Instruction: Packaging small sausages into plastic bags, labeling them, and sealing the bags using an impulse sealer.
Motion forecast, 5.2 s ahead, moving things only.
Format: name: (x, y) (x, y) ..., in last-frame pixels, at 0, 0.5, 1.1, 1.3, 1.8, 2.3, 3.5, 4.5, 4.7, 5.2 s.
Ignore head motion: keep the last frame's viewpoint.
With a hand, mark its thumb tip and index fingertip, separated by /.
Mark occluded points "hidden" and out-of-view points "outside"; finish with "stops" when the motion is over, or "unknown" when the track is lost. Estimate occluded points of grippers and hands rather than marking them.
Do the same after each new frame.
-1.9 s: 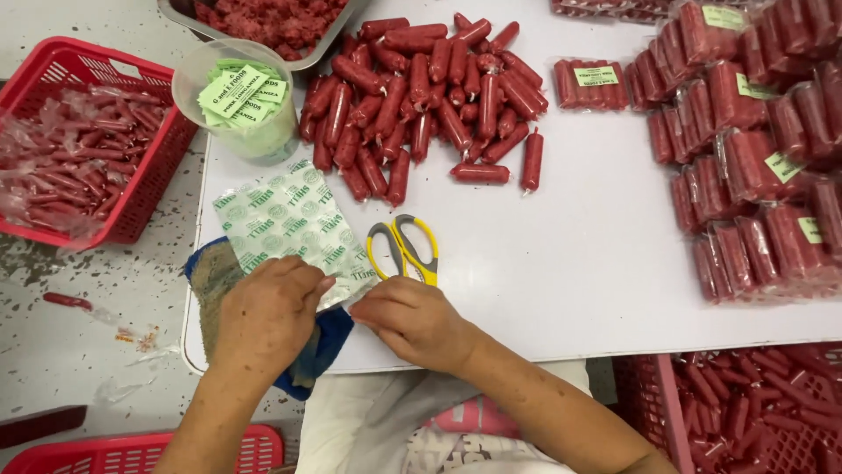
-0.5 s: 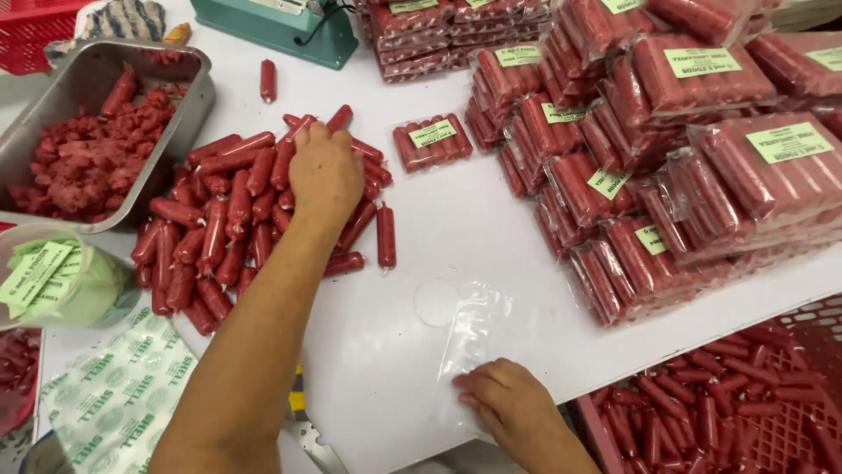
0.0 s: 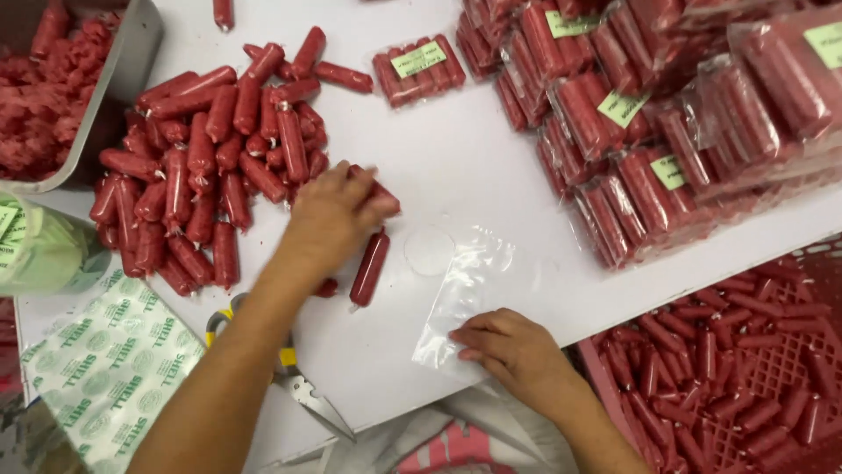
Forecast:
clear plastic bag: (476, 300) (486, 287) (502, 283) stops
bunch of red sausages: hidden hidden hidden hidden hidden hidden (414, 310) (375, 288) stops
small red sausage: (376, 192) (373, 194) (373, 194) (373, 194) (385, 201) (410, 188) (416, 225) stops
small red sausage: hidden (356, 205) (356, 205) (356, 205) (386, 206) (417, 208) (437, 226) stops
left hand: (384, 197)/(368, 168) (313, 243)/(340, 223) (324, 256)/(323, 249) (338, 276)/(338, 250) (389, 192)/(360, 185) (402, 192)/(400, 162) (392, 331)/(405, 299) (308, 176)/(319, 149) (361, 268)/(341, 234) (319, 80)/(314, 78)
right hand: (463, 357)/(454, 339) (468, 345)/(468, 344) (468, 347)/(462, 332) (506, 349)/(471, 336) (487, 343)/(472, 337) (490, 343)/(476, 338) (486, 345)/(474, 338) (490, 342)/(474, 333) (489, 341)/(474, 334) (496, 345)/(478, 333)

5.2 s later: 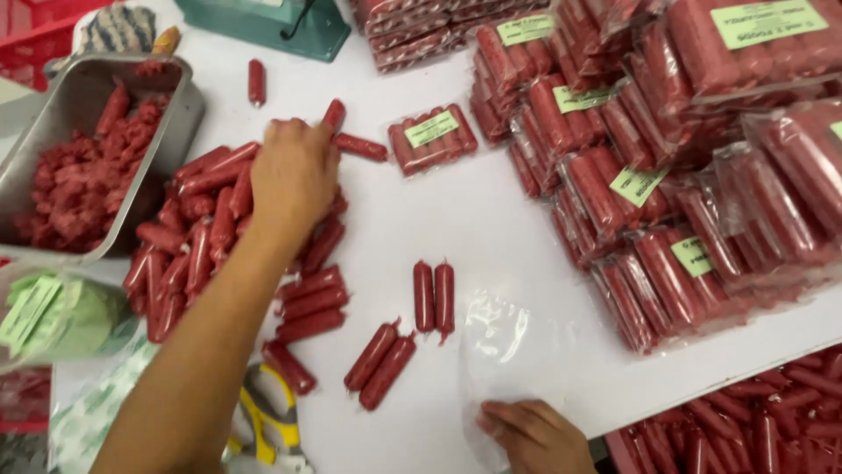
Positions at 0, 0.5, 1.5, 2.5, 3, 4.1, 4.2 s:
clear plastic bag: (516, 355) (516, 355) (516, 355) (516, 355) (486, 368) (522, 377) (524, 383)
bunch of red sausages: (380, 363) (380, 363) (380, 363) (380, 347) outside outside outside
left hand: (329, 154)/(325, 152) (326, 155)/(324, 125) (320, 237)/(330, 231) (391, 381)/(402, 356) outside/(467, 473) outside/(470, 453) outside/(469, 436)
right hand: (502, 433)/(483, 416) (507, 434)/(484, 419) (519, 455)/(475, 422) (489, 462)/(462, 426) outside/(455, 426) outside/(451, 443) outside/(471, 431)

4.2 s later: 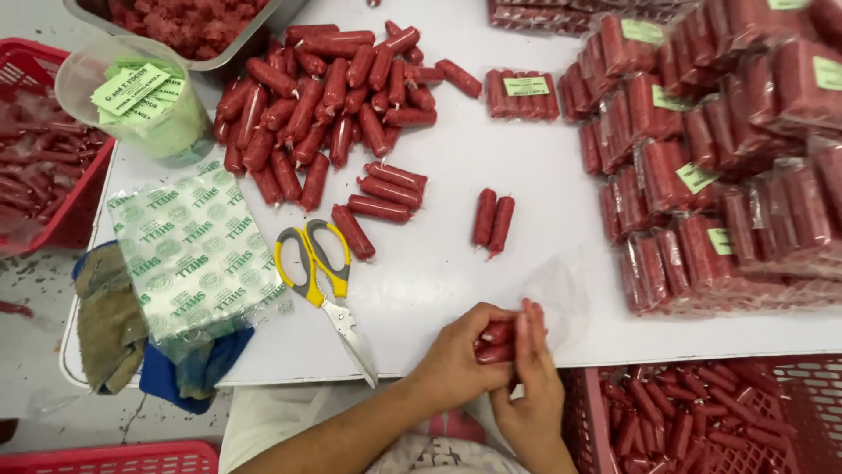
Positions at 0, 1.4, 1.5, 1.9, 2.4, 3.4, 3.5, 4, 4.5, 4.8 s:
clear plastic bag: (559, 303) (491, 298) (487, 296) (469, 308) (471, 302) (480, 299) (479, 297) (501, 290) (534, 286) (574, 283)
yellow-handled scissors: (326, 292) (326, 292) (326, 292) (317, 272) (291, 269) stops
bunch of red sausages: (496, 342) (500, 294) (495, 293) (487, 302) (489, 297) (498, 293) (497, 293) (509, 288) (539, 283) (579, 280)
small red sausage: hidden hidden hidden hidden hidden (392, 327) (401, 328) (487, 303) hidden hidden
left hand: (511, 370)/(514, 323) (488, 340)/(482, 307) (493, 339)/(481, 309) (335, 346)/(368, 325) (316, 195)/(348, 187) (381, 333)/(384, 315) (391, 340)/(393, 317) (462, 331)/(478, 302) (489, 327)/(480, 327) (470, 316)/(443, 288)
right hand: (500, 374)/(526, 313) (526, 295)/(526, 278) (520, 297)/(524, 279) (519, 299)/(518, 278) (518, 294)/(520, 276) (523, 294)/(530, 270) (524, 295)/(528, 272) (533, 294)/(531, 263) (578, 268)/(556, 227) (520, 363)/(531, 296)

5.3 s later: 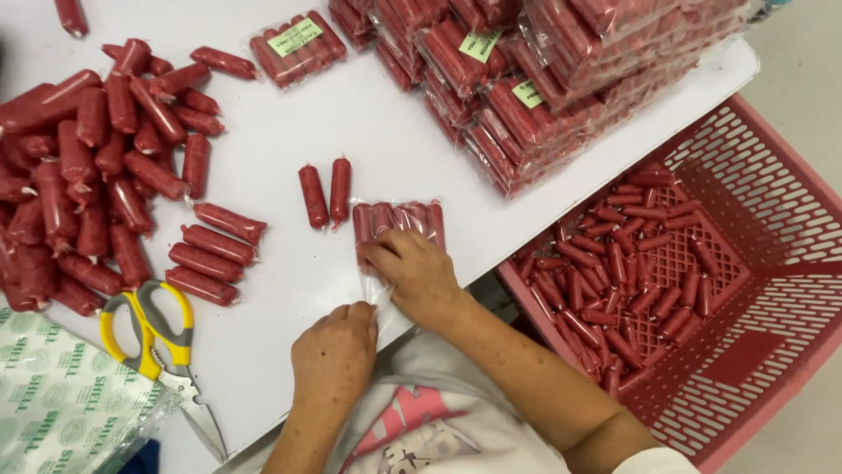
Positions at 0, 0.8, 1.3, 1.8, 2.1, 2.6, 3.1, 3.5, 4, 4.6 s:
clear plastic bag: (397, 244) (401, 253) (412, 236) (363, 292) (360, 289) (367, 283) (367, 283) (367, 283) (387, 271) (384, 281)
green paper label: hidden hidden hidden hidden hidden hidden (376, 354) (253, 317) (378, 283) (400, 275)
bunch of red sausages: (399, 230) (402, 243) (414, 232) (394, 279) (392, 276) (398, 272) (398, 272) (398, 272) (399, 268) (406, 278)
left hand: (374, 317)/(363, 326) (376, 278)/(389, 271) (410, 297)/(405, 275) outside outside outside (332, 382)/(325, 351) (260, 338)/(258, 335) (375, 291)/(374, 289) (286, 349)/(284, 385)
right hand: (385, 259)/(363, 249) (449, 316)/(423, 314) (410, 290)/(389, 270) (407, 270)/(390, 227) (410, 269)/(396, 234) (444, 289)/(432, 268) (379, 360)/(389, 280) (435, 300)/(434, 259) (406, 324)/(389, 238) (355, 235)/(336, 230)

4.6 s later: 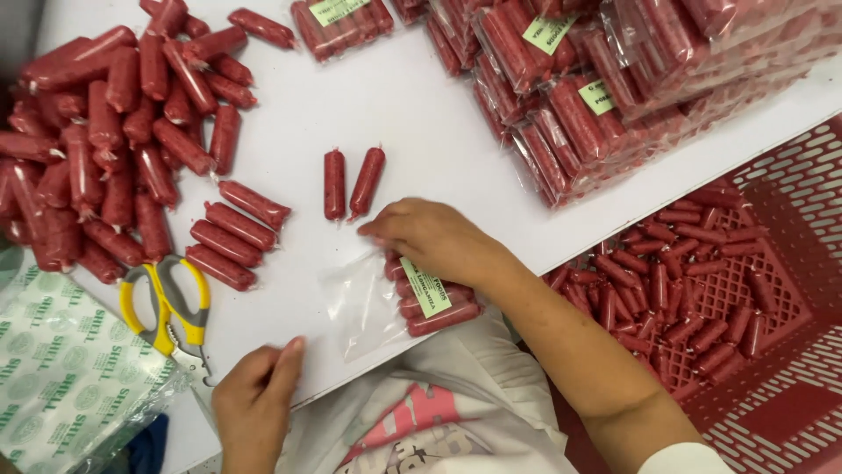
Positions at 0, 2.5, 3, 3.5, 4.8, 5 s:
clear plastic bag: (408, 292) (381, 322) (403, 300) (310, 30) outside outside
green paper label: (425, 286) hidden hidden (315, 15) outside outside
bunch of red sausages: (432, 290) hidden (403, 300) (314, 32) outside outside
left hand: (299, 347)/(293, 383) (371, 375)/(405, 336) (387, 332)/(380, 289) (308, 29)/(305, 37) (86, 429)/(107, 416) (70, 399)/(73, 390)
right hand: (382, 237)/(363, 229) (413, 309)/(411, 218) (430, 297)/(443, 213) (449, 253)/(466, 200) (199, 449)/(160, 464) (84, 468)/(38, 446)

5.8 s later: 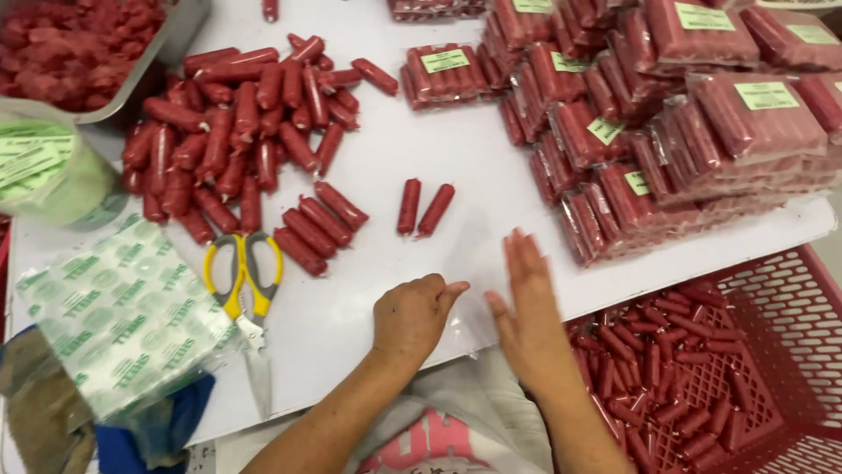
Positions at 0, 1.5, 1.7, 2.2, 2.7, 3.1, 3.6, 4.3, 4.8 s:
clear plastic bag: (471, 309) (486, 269) (471, 267) (471, 267) (471, 267) (471, 267) (471, 267) (471, 267) (486, 268)
small red sausage: (408, 207) (408, 207) (408, 207) (441, 227) (403, 244) (403, 244) (403, 244) (402, 227) (448, 351)
small red sausage: (435, 209) (459, 237) (443, 250) (444, 244) (414, 258) (414, 258) (414, 258) (416, 230) (463, 377)
small red sausage: (341, 205) (341, 205) (341, 205) (341, 205) (341, 205) (382, 192) (393, 239) (391, 217) (440, 331)
left hand: (461, 287)/(441, 305) (451, 252)/(470, 228) (403, 212)/(399, 194) (456, 243)/(458, 220) (397, 214)/(379, 187) (380, 209)/(385, 172) (341, 202)/(327, 181) (398, 259)/(430, 234) (448, 382)/(466, 311)
right hand: (491, 292)/(507, 238) (473, 334)/(439, 316) (448, 328)/(447, 307) (459, 334)/(440, 314) (473, 351)/(437, 320) (476, 360)/(437, 322) (468, 348)/(442, 317) (467, 357)/(433, 321) (461, 331)/(443, 306)

